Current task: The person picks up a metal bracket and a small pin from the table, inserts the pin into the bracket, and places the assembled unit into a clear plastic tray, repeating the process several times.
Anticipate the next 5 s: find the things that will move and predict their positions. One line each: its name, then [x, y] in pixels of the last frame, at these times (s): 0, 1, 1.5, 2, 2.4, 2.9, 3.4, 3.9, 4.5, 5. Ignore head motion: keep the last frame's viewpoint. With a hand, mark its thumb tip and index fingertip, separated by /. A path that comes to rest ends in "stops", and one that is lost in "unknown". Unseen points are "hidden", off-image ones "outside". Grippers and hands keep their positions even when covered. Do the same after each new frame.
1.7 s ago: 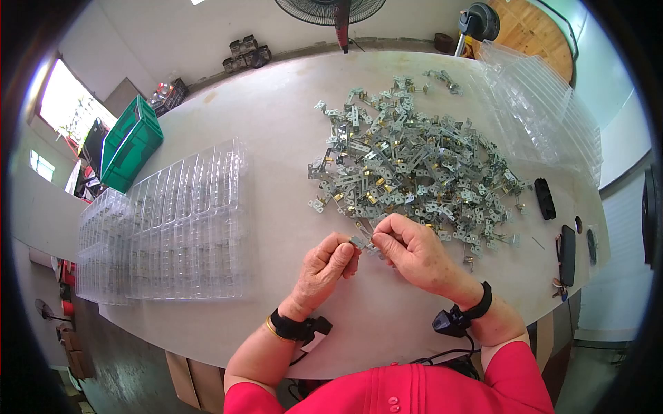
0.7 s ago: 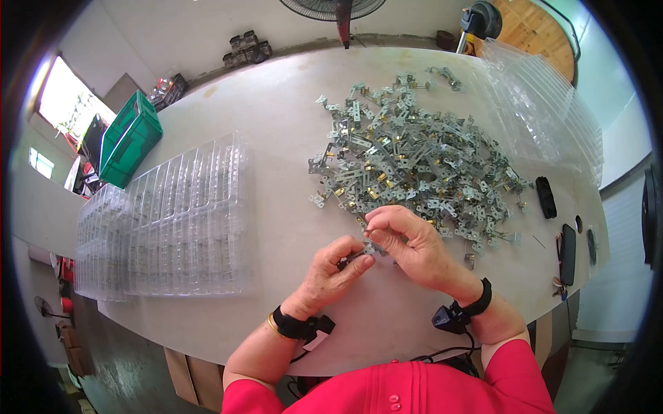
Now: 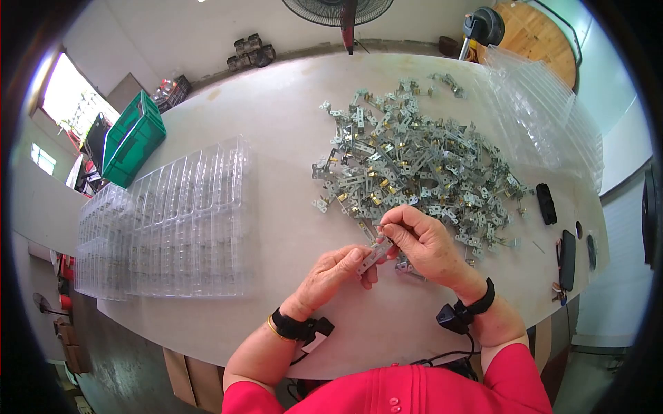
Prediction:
slotted metal bracket: [375, 254] [360, 234] [370, 246] [367, 231] [372, 243] [377, 234] [371, 224] [213, 218] [139, 255] [148, 252]
thin metal pin: [378, 229] [368, 238] [373, 239] [377, 223] [376, 228] [383, 214] [390, 205] [333, 322] stops
left hand: [358, 251]/[379, 258] [351, 240]/[361, 241] [361, 248]/[364, 244] [350, 240]/[362, 245] [354, 250]/[369, 255] [368, 251]/[369, 232] [358, 241]/[351, 230] [201, 197]/[203, 191] [138, 257]/[136, 258] [150, 260]/[147, 261]
right hand: [386, 229]/[383, 228] [379, 244]/[379, 239] [379, 241]/[384, 241] [388, 226]/[386, 229] [384, 234]/[378, 238] [392, 219]/[385, 224] [401, 209]/[394, 210] [339, 318]/[342, 317] stops

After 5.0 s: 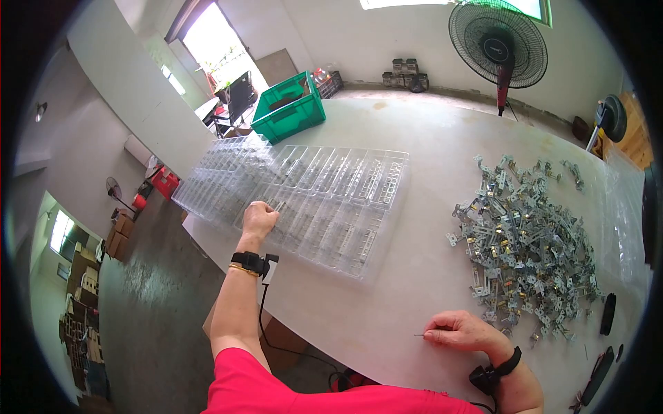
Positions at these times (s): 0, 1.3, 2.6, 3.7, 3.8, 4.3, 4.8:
thin metal pin: [420, 335] [426, 366] [428, 363] [430, 365] [436, 365] [514, 257] [505, 256]
slotted metal bracket: hidden hidden hidden [516, 259] [509, 256] [493, 269] [491, 273]
left hand: [277, 214]/[272, 213] [493, 282]/[492, 274] [547, 284]/[552, 283] [491, 248]/[495, 254] [481, 249]/[487, 254] [469, 258]/[475, 264] [468, 260]/[478, 265]
right hand: [428, 336]/[427, 337] [435, 367]/[434, 363] [436, 365]/[436, 361] [438, 367]/[439, 364] [445, 370]/[444, 368] [516, 266]/[516, 261] [512, 255]/[508, 257]

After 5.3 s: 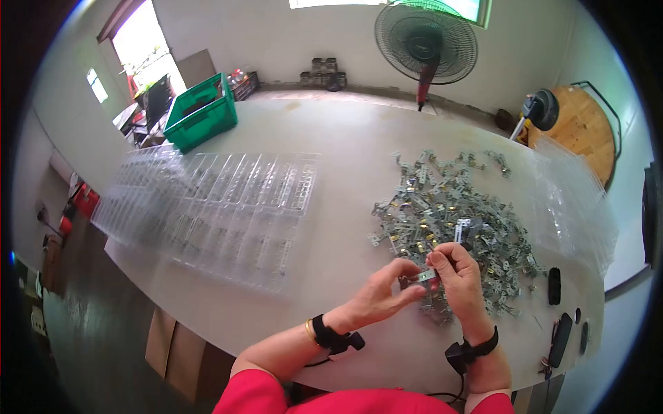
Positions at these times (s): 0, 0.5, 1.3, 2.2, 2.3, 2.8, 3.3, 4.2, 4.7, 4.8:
thin metal pin: [429, 257] [446, 236] [416, 260] [429, 253] [431, 253] [419, 260] [419, 261] [424, 267] [425, 260] [420, 264]
slotted metal bracket: [418, 277] [415, 272] [401, 261] [413, 271] [406, 268] [395, 266] [402, 262] [413, 274] [398, 269] [398, 269]
left hand: [421, 292]/[419, 270] [409, 267]/[413, 271] [396, 254]/[403, 264] [412, 275]/[410, 278] [403, 263]/[406, 272] [392, 251]/[401, 265] [395, 257]/[402, 268] [409, 272]/[410, 282] [395, 257]/[403, 270] [396, 256]/[404, 269]
right hand: [435, 253]/[431, 256] [452, 242]/[449, 240] [425, 265]/[426, 266] [435, 259]/[436, 254] [436, 259]/[435, 256] [427, 263]/[426, 263] [429, 265]/[431, 265] [431, 264]/[424, 268] [436, 260]/[431, 262] [427, 268]/[420, 267]

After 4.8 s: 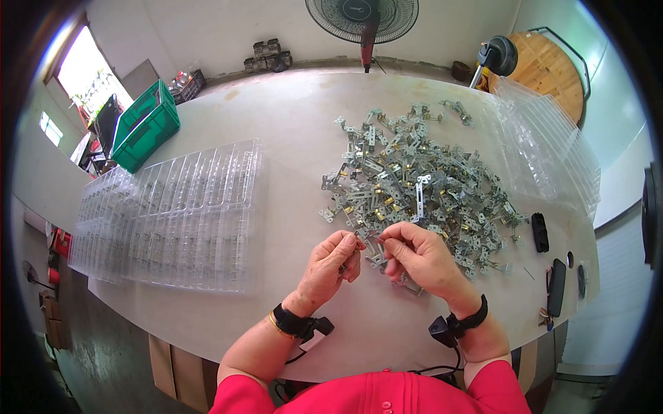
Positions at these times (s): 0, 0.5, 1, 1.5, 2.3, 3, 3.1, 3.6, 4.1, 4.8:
thin metal pin: [378, 239] [375, 243] [374, 258] [396, 219] [377, 233] [372, 245] stops
slotted metal bracket: [355, 248] [363, 248] [362, 258] [370, 234] [359, 249] [360, 249] [359, 249] [354, 252] stops
left hand: [349, 234]/[362, 247] [356, 241]/[364, 250] [359, 242]/[369, 254] [341, 235]/[365, 227] [354, 243]/[365, 241] [360, 246]/[366, 248] [361, 247]/[366, 249] [355, 243]/[362, 246] stops
right hand: [387, 242]/[380, 242] [384, 246]/[383, 246] [388, 258]/[386, 252] [401, 225]/[396, 225] [391, 235]/[388, 236] [385, 248]/[383, 242] [385, 248]/[384, 239] stops

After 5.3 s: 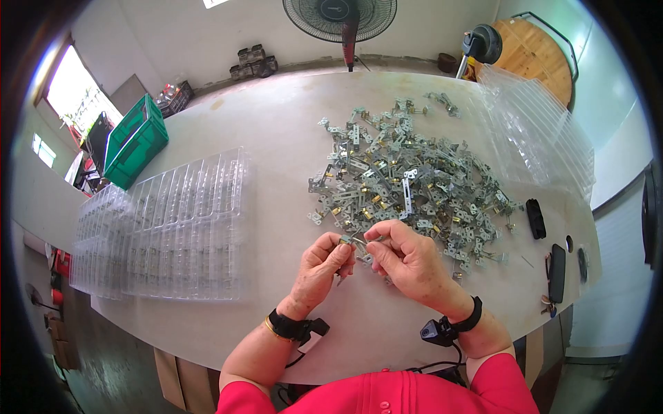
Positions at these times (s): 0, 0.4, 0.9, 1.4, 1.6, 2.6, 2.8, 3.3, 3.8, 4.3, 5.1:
thin metal pin: [359, 241] [363, 246] [360, 248] [376, 229] [364, 235] [367, 243] [365, 246] [375, 232] [364, 252] [380, 229] [387, 219]
slotted metal bracket: [346, 255] [349, 256] [349, 252] [346, 257] [343, 252] [358, 253] [359, 258] [367, 266] [349, 259] [360, 236] [371, 236]
right hand: [373, 248]/[372, 237] [372, 249]/[372, 237] [373, 253]/[372, 248] [383, 237]/[383, 232] [377, 243]/[377, 236] [380, 242]/[372, 240] [376, 242]/[368, 249] [379, 237]/[378, 237] [372, 251]/[371, 254] [384, 231]/[384, 234] [392, 224]/[391, 225]

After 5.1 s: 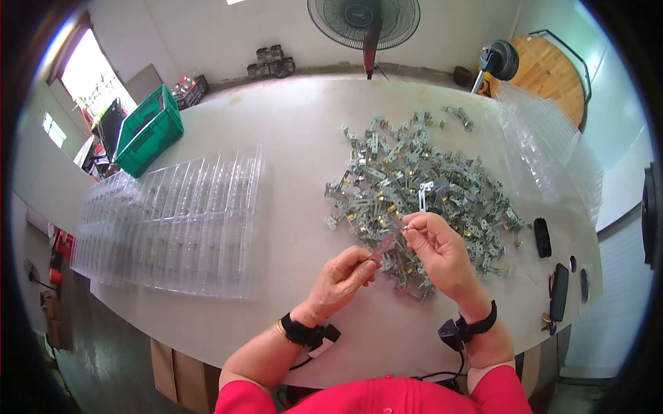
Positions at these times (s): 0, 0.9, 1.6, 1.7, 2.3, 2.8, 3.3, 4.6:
thin metal pin: [404, 229] [391, 244] [382, 247] [380, 246] [380, 251] [362, 281] [341, 329] [340, 323]
slotted metal bracket: [386, 244] [380, 248] [374, 247] [376, 251] [376, 258] [337, 237] [157, 204] [165, 195]
left hand: [372, 265]/[378, 267] [374, 263]/[373, 257] [370, 256]/[368, 253] [375, 260]/[377, 257] [386, 266]/[377, 255] [338, 234]/[331, 234] [154, 192]/[154, 196] [162, 203]/[158, 203]
right hand: [409, 234]/[408, 235] [394, 252]/[397, 249] [388, 248]/[386, 248] [387, 244]/[384, 242] [387, 253]/[384, 248] [371, 286]/[368, 285] [351, 331]/[351, 329] [349, 322]/[348, 326]

